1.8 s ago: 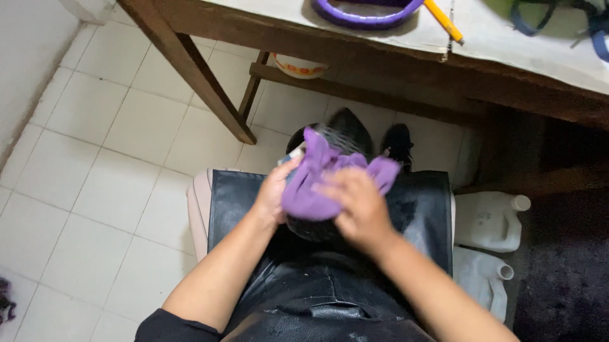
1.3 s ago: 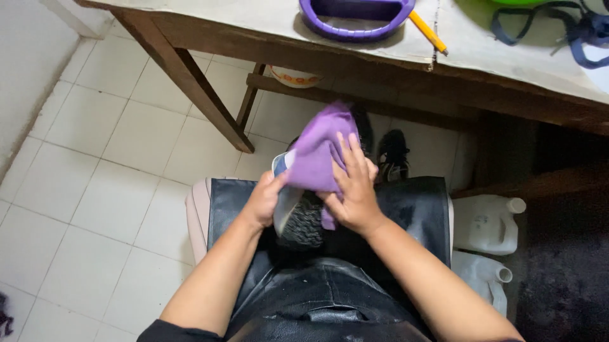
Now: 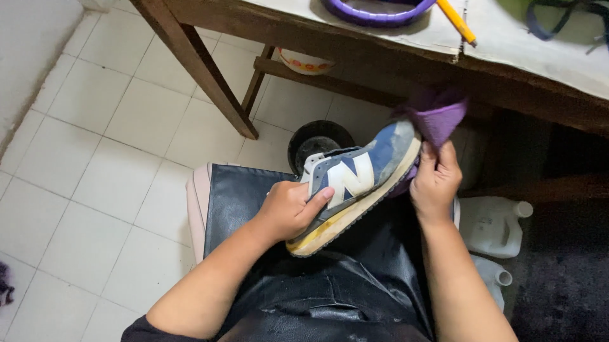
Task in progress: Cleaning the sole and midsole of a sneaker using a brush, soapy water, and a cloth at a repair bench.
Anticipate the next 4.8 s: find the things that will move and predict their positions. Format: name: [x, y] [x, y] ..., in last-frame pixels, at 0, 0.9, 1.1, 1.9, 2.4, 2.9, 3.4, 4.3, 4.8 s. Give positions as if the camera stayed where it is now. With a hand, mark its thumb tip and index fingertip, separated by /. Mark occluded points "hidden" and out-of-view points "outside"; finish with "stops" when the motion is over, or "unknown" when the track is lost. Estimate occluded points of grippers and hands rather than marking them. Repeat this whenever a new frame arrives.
blue and grey sneaker: [354, 188] [365, 187] [416, 174] [471, 125] [426, 107] [418, 101] [394, 123] [395, 196] [396, 199]
purple cloth: [436, 119] [419, 192] outside outside [560, 156] stops
black toothbrush: hidden outside outside outside outside outside outside [401, 234] [427, 228]
left hand: [329, 189]/[306, 209] [381, 166]/[348, 183] [462, 139]/[409, 147] [539, 71]/[476, 72] [480, 25]/[455, 63] [451, 28]/[436, 53] [405, 105]/[417, 113] [380, 213]/[377, 188] [385, 211]/[378, 205]
right hand: [427, 144]/[424, 132] [454, 195]/[470, 182] outside outside outside outside outside [368, 237]/[388, 239] [392, 223]/[414, 236]

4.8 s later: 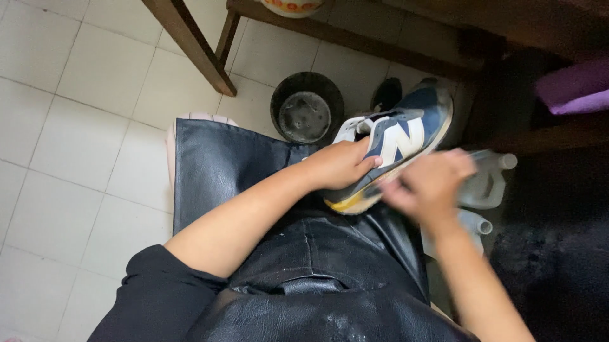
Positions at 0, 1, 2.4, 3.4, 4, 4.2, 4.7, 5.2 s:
blue and grey sneaker: [390, 147] [377, 150] [380, 155] stops
black toothbrush: [423, 175] [410, 172] [432, 168] [446, 161] [445, 155] [396, 188] [445, 161] [398, 183]
left hand: [379, 160]/[370, 155] [369, 143]/[363, 132] [367, 147]/[356, 146] [369, 146]/[357, 144] [367, 144]/[354, 140] [368, 151]/[355, 145] [367, 147]/[354, 142] [365, 147]/[349, 143]
right hand: [385, 173]/[407, 185] [374, 173]/[395, 174] [398, 169]/[416, 172] [423, 155]/[435, 162] [421, 150]/[430, 156] [366, 192]/[376, 200] [419, 150]/[428, 162] [363, 182]/[374, 193]

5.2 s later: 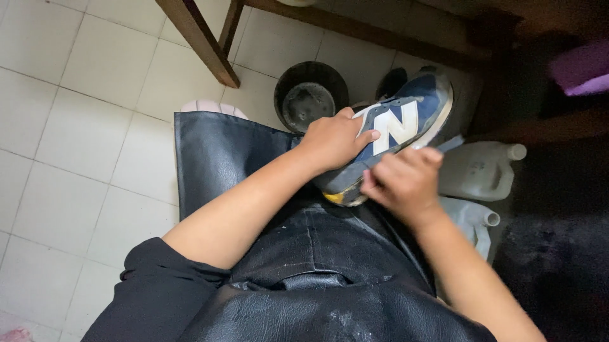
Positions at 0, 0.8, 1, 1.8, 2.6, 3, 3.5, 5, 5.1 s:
black toothbrush: [407, 169] [458, 144] [401, 177] [454, 143] [448, 147] [420, 163] [446, 148] [426, 149] [426, 147]
left hand: [373, 134]/[357, 130] [373, 131]/[355, 131] [372, 135]/[354, 132] [372, 132]/[359, 128] [369, 133]/[349, 137] [368, 132]/[348, 137] [370, 134]/[350, 137] [359, 175]/[350, 142] [358, 170]/[352, 139]
right hand: [370, 169]/[382, 181] [430, 136]/[439, 145] [370, 182]/[379, 191] [432, 137]/[439, 145] [417, 136]/[425, 154] [388, 159]/[399, 176] [416, 145]/[428, 162] [393, 144]/[405, 149] [391, 142]/[406, 148]

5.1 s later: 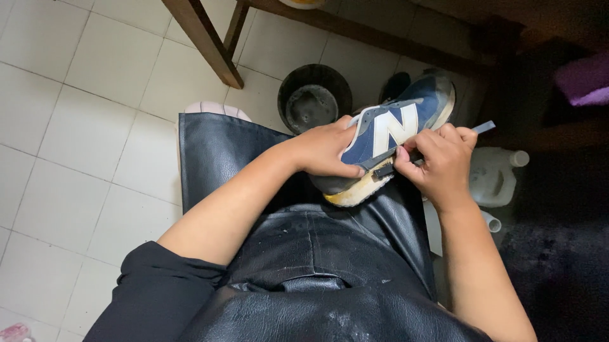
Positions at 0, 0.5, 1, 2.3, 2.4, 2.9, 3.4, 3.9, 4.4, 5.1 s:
blue and grey sneaker: [390, 139] [391, 141] [393, 146] [368, 116] [356, 93] outside outside outside [324, 168] [334, 184]
black toothbrush: [430, 151] [461, 146] [434, 169] [526, 97] [594, 41] outside outside outside [456, 140] [408, 170]
left hand: [361, 173]/[356, 142] [373, 144]/[365, 136] [375, 146]/[358, 148] [364, 95]/[360, 99] [363, 43]/[364, 66] outside outside outside [329, 146]/[325, 147] [328, 171]/[340, 154]
right hand: [396, 146]/[410, 152] [431, 140]/[442, 151] [403, 161]/[412, 176] [512, 108]/[515, 83] [593, 71]/[589, 24] outside outside outside [414, 147]/[430, 144] [371, 190]/[376, 188]

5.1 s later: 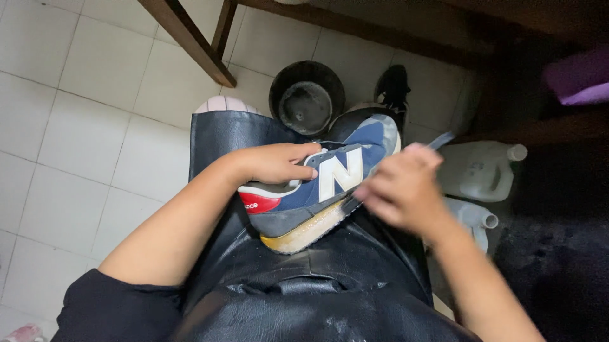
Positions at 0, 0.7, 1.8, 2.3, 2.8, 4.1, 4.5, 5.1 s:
black toothbrush: [398, 173] [429, 150] [420, 151] [427, 128] [426, 153] [435, 137] [435, 140] [417, 162]
left hand: [316, 175]/[330, 156] [312, 176]/[327, 158] [307, 175]/[321, 161] [310, 174]/[326, 157] [313, 173]/[336, 158] [346, 180]/[336, 152] [351, 182]/[340, 152] [350, 184]/[335, 157]
right hand: [360, 194]/[366, 191] [394, 158]/[407, 158] [385, 161]/[396, 168] [412, 119]/[427, 124] [388, 154]/[405, 165] [401, 142]/[420, 149] [411, 136]/[428, 144] [378, 168]/[391, 178]

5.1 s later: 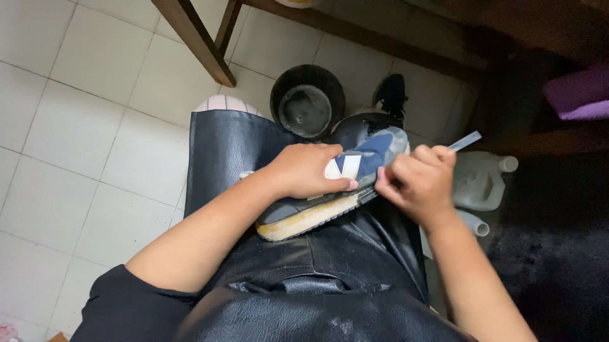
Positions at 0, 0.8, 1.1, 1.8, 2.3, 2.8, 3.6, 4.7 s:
black toothbrush: [419, 167] [455, 151] [449, 151] [455, 141] [421, 165] [443, 139] [431, 147] [436, 137]
right hand: [380, 171]/[393, 181] [428, 143]/[439, 153] [420, 145]/[432, 155] [428, 135]/[441, 143] [386, 168]/[398, 180] [428, 129]/[442, 138] [400, 147]/[416, 157] [418, 130]/[433, 137]

